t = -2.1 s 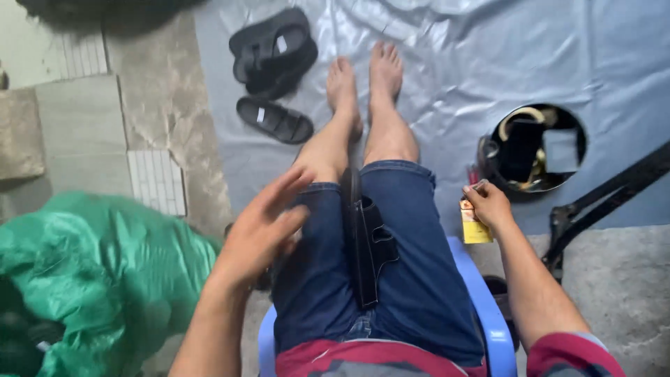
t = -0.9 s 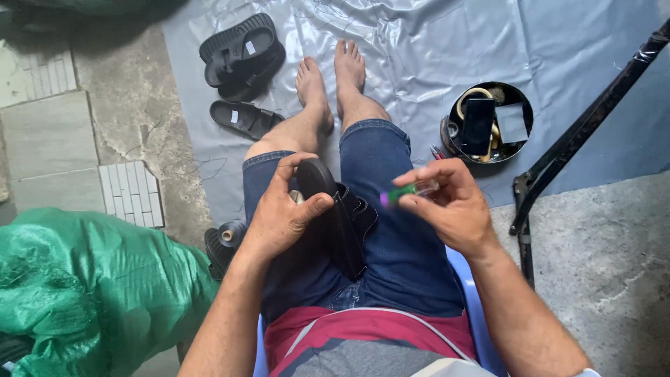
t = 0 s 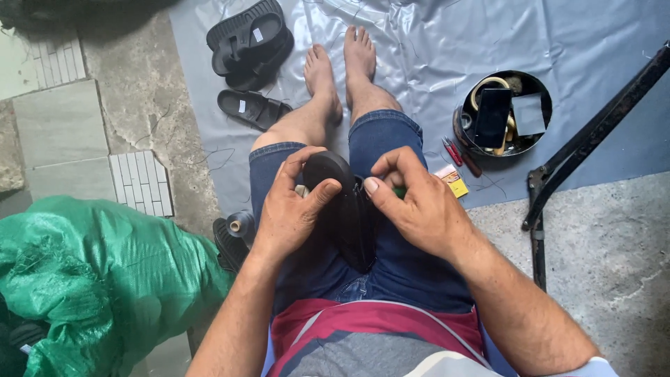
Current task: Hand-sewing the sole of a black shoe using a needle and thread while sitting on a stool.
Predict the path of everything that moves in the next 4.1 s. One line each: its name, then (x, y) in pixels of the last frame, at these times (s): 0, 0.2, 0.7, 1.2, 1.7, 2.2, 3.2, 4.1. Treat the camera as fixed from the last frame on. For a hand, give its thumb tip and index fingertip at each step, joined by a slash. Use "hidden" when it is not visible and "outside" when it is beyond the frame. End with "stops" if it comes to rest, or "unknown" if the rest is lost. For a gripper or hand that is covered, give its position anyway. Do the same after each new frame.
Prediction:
black sandal: (343, 209) (344, 211) (346, 211) (346, 213) (335, 220) (329, 227) (217, 245) (251, 278)
green and purple lighter: (396, 190) (397, 191) (397, 193) (397, 195) (383, 190) (350, 201) (297, 235) hidden
left hand: (342, 178)/(322, 148) (346, 178)/(325, 147) (346, 179)/(326, 147) (350, 181)/(328, 148) (305, 178)/(317, 155) (294, 174)/(314, 158) (191, 309)/(202, 301) (229, 281)/(247, 282)
right hand: (369, 187)/(376, 178) (371, 187)/(375, 177) (370, 185)/(372, 178) (373, 186)/(371, 181) (367, 193)/(360, 170) (322, 215)/(324, 189) (278, 245)/(274, 240) outside

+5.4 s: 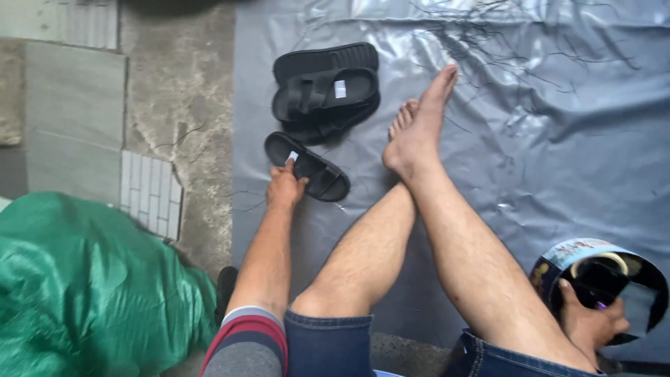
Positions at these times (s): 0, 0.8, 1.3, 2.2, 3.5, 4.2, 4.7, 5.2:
black sandal: (307, 168) (307, 171) (307, 175) outside outside outside outside outside
green and purple lighter: (600, 306) (598, 297) (589, 299) outside outside (497, 315) hidden hidden
wooden-handled sewing awl: (527, 309) (527, 309) (527, 309) (527, 309) (527, 309) (527, 309) (532, 323) (538, 341)
left hand: (306, 178)/(291, 160) (309, 186)/(294, 170) (305, 191)/(292, 177) outside outside outside outside outside
right hand: (455, 65)/(447, 76) (445, 63)/(445, 70) (428, 78)/(443, 73) (422, 376)/(428, 329) outside (498, 318)/(504, 309) (512, 315)/(517, 302) (528, 341)/(535, 333)

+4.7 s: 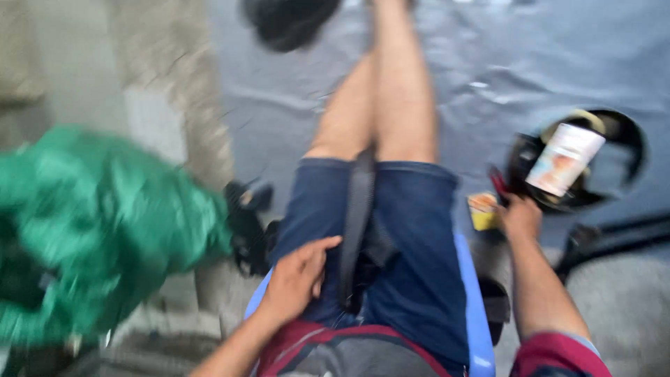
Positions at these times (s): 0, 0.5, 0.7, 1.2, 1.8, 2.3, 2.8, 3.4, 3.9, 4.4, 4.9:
wooden-handled sewing awl: (509, 206) (507, 213) (545, 219) (361, 360) (553, 359) (356, 344) (357, 326) (358, 323) (360, 324) (373, 313) (372, 326)
length of thin sewing thread: hidden hidden hidden (310, 348) (352, 324) (305, 283) (300, 273) (299, 273) (295, 269) (313, 257) (310, 265)
left hand: (320, 257)/(331, 240) (211, 251)/(240, 247) (190, 269)/(233, 266) (232, 305)/(278, 319) (177, 306)/(173, 294) (338, 338)/(331, 287) (344, 333)/(336, 289) (344, 333)/(339, 290) (347, 334)/(342, 288) (361, 328)/(361, 283) (356, 333)/(356, 284)
right hand: (494, 206)/(501, 195) (497, 216)/(504, 209) (514, 227)/(532, 214) (328, 344)/(325, 323) (565, 325)/(555, 318) (370, 351)/(353, 318) (378, 334)/(361, 312) (384, 331)/(363, 312) (389, 334)/(363, 311) (395, 317)/(378, 306) (378, 311)/(373, 306)

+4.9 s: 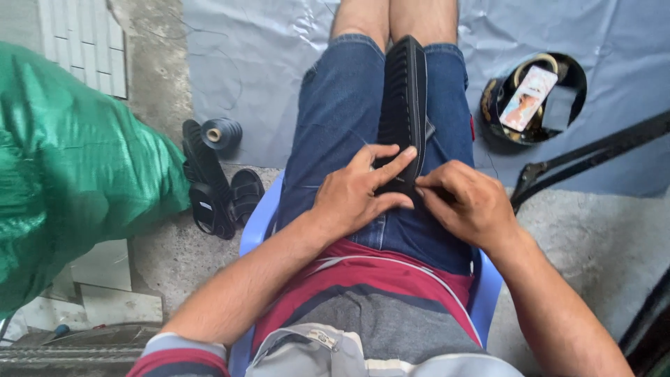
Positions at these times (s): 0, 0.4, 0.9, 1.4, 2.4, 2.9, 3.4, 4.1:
black sandal: (405, 113) (403, 124) (403, 124) (403, 124) (403, 124) (404, 124) (406, 139) (398, 151)
wooden-handled sewing awl: (431, 190) (451, 205) (451, 205) (444, 203) (417, 192) (416, 197) (588, 236) (484, 284)
length of thin sewing thread: (358, 138) (355, 150) (422, 222) (394, 197) hidden hidden (436, 211) (419, 256)
left hand: (409, 206)/(413, 150) (409, 295)/(379, 280) (350, 242)/(363, 240) (359, 241)/(366, 191) (356, 185)/(355, 163) (377, 198)/(408, 173) (340, 219)/(366, 186) (382, 253)/(410, 214)
right hand: (423, 190)/(420, 182) (412, 246)/(386, 218) (480, 222)/(470, 213) (410, 233)/(408, 228) (419, 203)/(407, 183) (435, 218)/(410, 191) (568, 235)/(576, 199) (457, 275)/(452, 265)

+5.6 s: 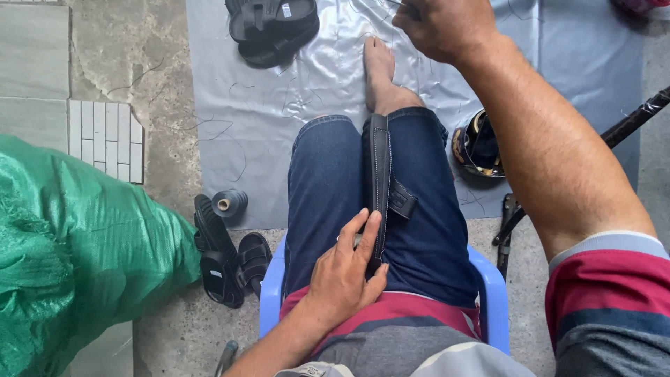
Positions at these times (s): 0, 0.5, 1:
length of thin sewing thread: (390, 147) (401, 163) (410, 176)

